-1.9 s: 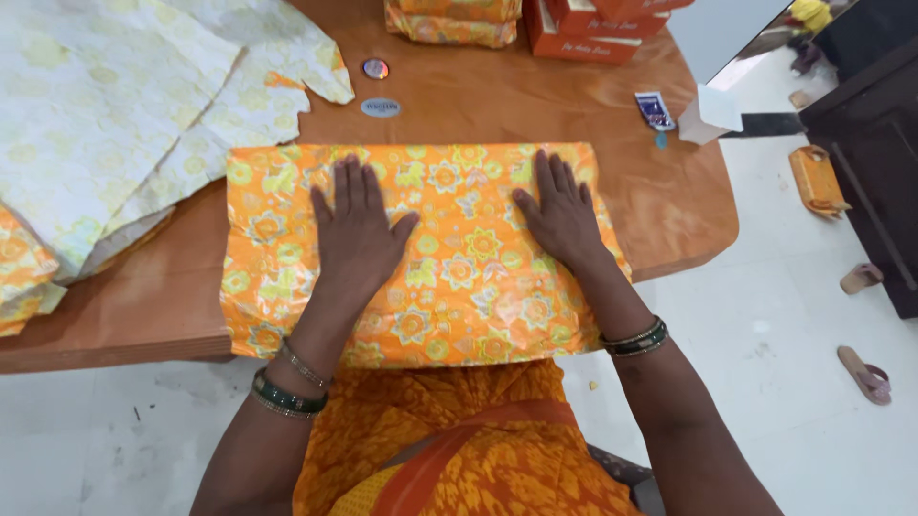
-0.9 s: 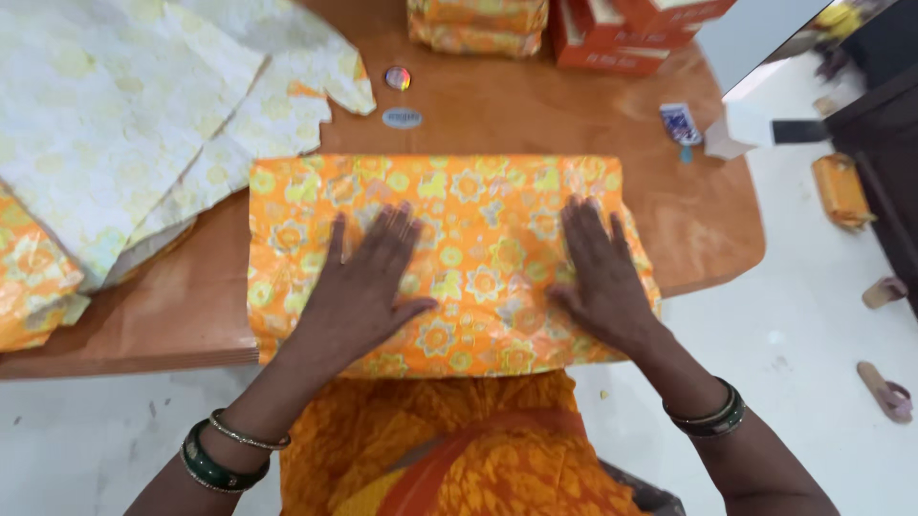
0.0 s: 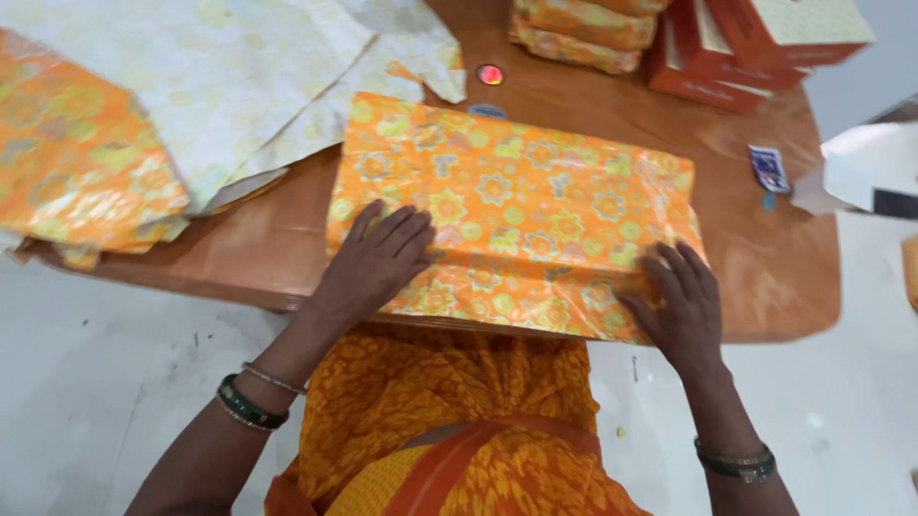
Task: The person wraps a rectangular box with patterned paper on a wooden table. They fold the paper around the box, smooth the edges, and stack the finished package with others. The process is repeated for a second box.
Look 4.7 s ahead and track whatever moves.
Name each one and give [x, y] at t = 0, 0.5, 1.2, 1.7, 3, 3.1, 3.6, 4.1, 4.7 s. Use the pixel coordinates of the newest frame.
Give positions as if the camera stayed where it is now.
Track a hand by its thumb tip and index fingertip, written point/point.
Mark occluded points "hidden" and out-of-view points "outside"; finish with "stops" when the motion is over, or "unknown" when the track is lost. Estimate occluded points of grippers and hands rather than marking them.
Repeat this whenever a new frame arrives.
box in orange floral wrapping paper: [514, 208] [512, 207] [574, 205] [550, 198] [548, 208] stops
left hand: [424, 266]/[429, 231] [405, 249]/[413, 239] [430, 154]/[432, 136] [400, 173]/[398, 173] [438, 270]/[451, 222] [495, 279]/[513, 215] [488, 284]/[515, 245] [509, 297]/[507, 252] [595, 214]/[571, 155]
right hand: [626, 296]/[648, 263] [649, 278]/[651, 267] [728, 203]/[738, 172] [704, 245]/[710, 244] [683, 298]/[686, 259] [589, 279]/[621, 228] [549, 311]/[570, 257] [484, 212]/[512, 163] [577, 217]/[623, 177]

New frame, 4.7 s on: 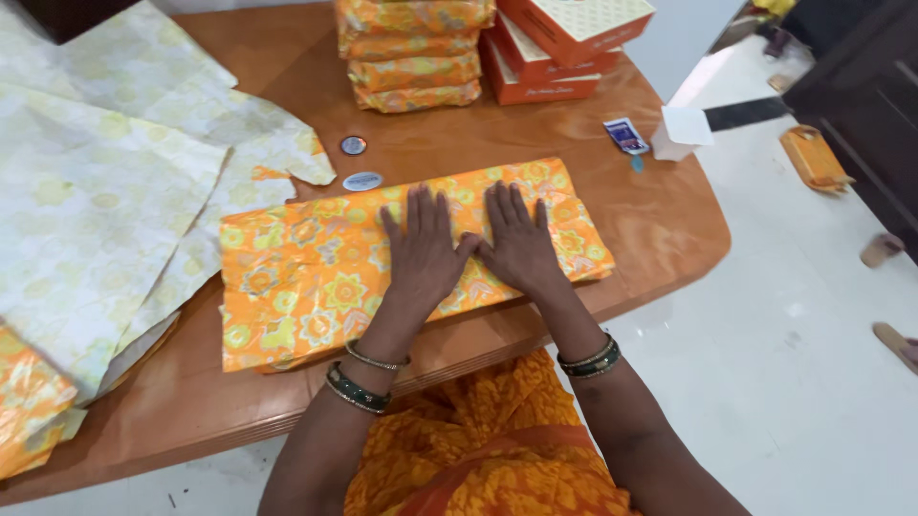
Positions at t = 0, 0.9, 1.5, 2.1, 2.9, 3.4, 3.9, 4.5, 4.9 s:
box in orange floral wrapping paper: [412, 261] [412, 261] [412, 261] [412, 261] [412, 261] [412, 261] [422, 240] [443, 250] [435, 246]
left hand: [478, 233]/[437, 190] [405, 239]/[384, 188] [339, 247]/[282, 222] [367, 271]/[325, 235] [377, 238]/[337, 202] [359, 252]/[318, 216] [355, 252]/[312, 199] [392, 319]/[351, 328] [385, 318]/[351, 277]
right hand: [469, 240]/[493, 189] [373, 224]/[383, 185] [497, 205]/[530, 169] [500, 228]/[519, 186] [482, 207]/[504, 164] [412, 292]/[432, 237] [421, 287]/[430, 249] [483, 222]/[519, 173] [497, 272]/[495, 235]

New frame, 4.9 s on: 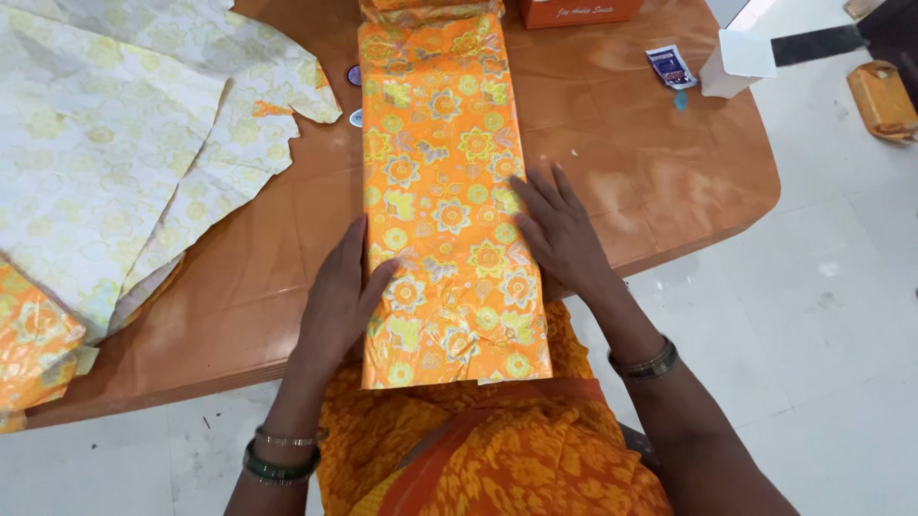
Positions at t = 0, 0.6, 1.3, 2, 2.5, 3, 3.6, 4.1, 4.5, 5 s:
box in orange floral wrapping paper: [446, 186] [440, 198] [436, 199] [432, 196] [432, 202] [434, 189] [431, 187] stops
left hand: [393, 263]/[359, 217] [359, 333]/[381, 296] [388, 348]/[407, 324] [377, 328]/[399, 306] [414, 318]/[418, 297] [414, 342]/[427, 313] [416, 346]/[432, 320] [417, 346]/[433, 321] [419, 347]/[434, 325] [436, 328]/[433, 316]
right hand: [515, 219]/[515, 178] [526, 308]/[542, 265] [532, 304]/[520, 290] [551, 291]/[529, 284] [543, 299]/[515, 292] [552, 313]/[524, 302] [548, 311]/[526, 300] [541, 310]/[517, 304] [507, 294]/[509, 287] [505, 319]/[496, 290]

